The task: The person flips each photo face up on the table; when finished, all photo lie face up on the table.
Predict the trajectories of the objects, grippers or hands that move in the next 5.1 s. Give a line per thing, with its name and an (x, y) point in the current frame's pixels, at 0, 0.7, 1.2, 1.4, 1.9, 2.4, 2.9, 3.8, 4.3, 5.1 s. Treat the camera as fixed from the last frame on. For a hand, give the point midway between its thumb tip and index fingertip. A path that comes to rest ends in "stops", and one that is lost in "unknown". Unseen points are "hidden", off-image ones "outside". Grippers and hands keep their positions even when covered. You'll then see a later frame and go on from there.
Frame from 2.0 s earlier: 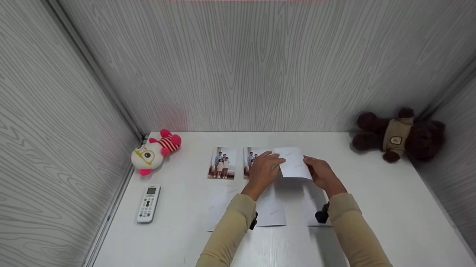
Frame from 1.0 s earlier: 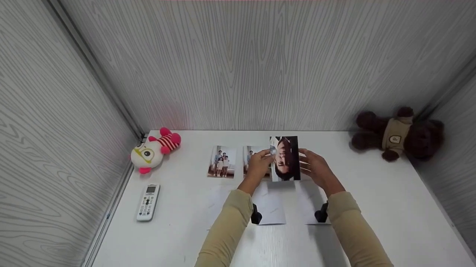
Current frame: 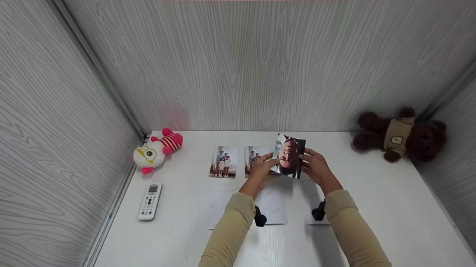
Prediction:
left hand: (274, 153) (276, 156) (265, 152) (267, 152) (270, 149) (273, 151) (274, 153) (279, 160) (282, 164) (283, 158)
right hand: (296, 148) (296, 149) (300, 148) (299, 149) (298, 150) (295, 152) (297, 152) (306, 155) (302, 158) (302, 158)

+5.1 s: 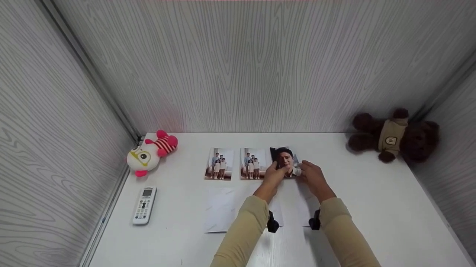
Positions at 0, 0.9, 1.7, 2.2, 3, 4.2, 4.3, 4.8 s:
photo of a man in a dark sweater: (219, 209) (219, 209) (219, 209) (219, 209) (220, 212) (224, 200) (225, 200) (231, 196)
left hand: (279, 160) (277, 160) (217, 163) (197, 184) (204, 194) (210, 188) (211, 187) (214, 182)
right hand: (298, 159) (299, 159) (269, 161) (245, 179) (236, 189) (237, 186) (238, 185) (239, 182)

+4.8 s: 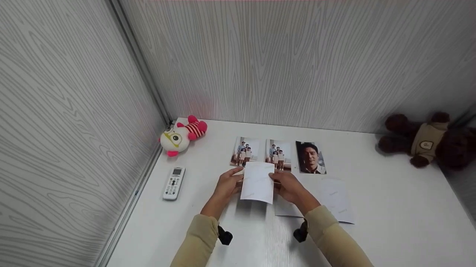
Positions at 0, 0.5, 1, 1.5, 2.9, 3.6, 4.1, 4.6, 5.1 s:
photo of a man in a dark sweater: (258, 182) (261, 177) (261, 169) (262, 162) (266, 166) (265, 173) (269, 177) (268, 171) (269, 165)
left hand: (240, 168) (247, 167) (248, 164) (247, 158) (255, 167) (254, 167) (254, 168) (250, 163) (257, 164)
right hand: (265, 170) (268, 166) (273, 166) (283, 159) (277, 159) stops

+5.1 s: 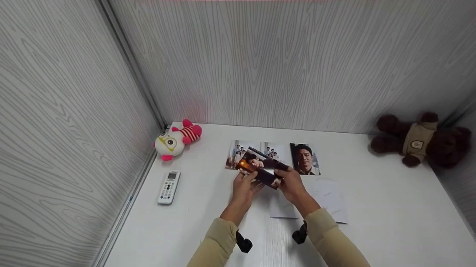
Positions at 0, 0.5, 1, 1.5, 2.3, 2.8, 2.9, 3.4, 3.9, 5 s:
photo of a man in a dark sweater: (263, 168) (258, 168) (256, 174) (250, 184) (238, 193) (236, 193) stops
left hand: (251, 166) (248, 165) (246, 164) (239, 171) (228, 182) (221, 181) (221, 181) (216, 182) (219, 169) (258, 176)
right hand: (272, 163) (272, 164) (264, 170) (259, 176) (251, 183) (250, 183) (249, 183) (247, 183) (259, 176) (299, 174)

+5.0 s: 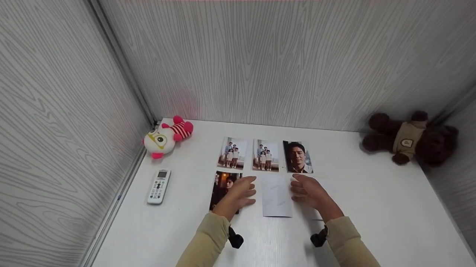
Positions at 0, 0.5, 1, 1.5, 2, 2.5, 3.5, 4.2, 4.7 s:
photo of a dog in autumn leaves: (277, 196) (277, 196) (277, 196) (279, 191) (282, 188) (284, 180) (280, 170) (282, 161) (283, 162)
left hand: (251, 175) (254, 177) (254, 177) (256, 178) (261, 180) (259, 173) (259, 164) stops
right hand: (292, 172) (289, 174) (290, 174) (287, 175) (286, 175) (286, 168) (285, 161) stops

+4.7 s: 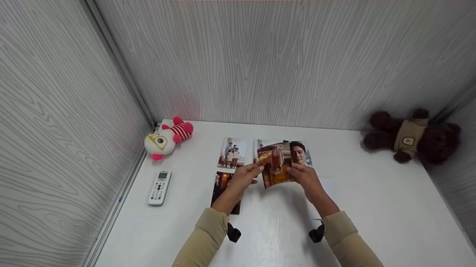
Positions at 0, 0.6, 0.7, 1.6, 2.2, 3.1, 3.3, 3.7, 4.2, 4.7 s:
photo of a dog in autumn leaves: (277, 164) (272, 172) (272, 173) (276, 177) (274, 167) (274, 178) (274, 175) (270, 179) (270, 184) (275, 183)
left hand: (260, 162) (259, 165) (258, 167) (263, 171) (258, 164) (258, 164) (256, 165) (260, 168) stops
right hand: (283, 163) (278, 169) (278, 168) (285, 159) (289, 160) (283, 166) (284, 166) (281, 171) (276, 172) (281, 172)

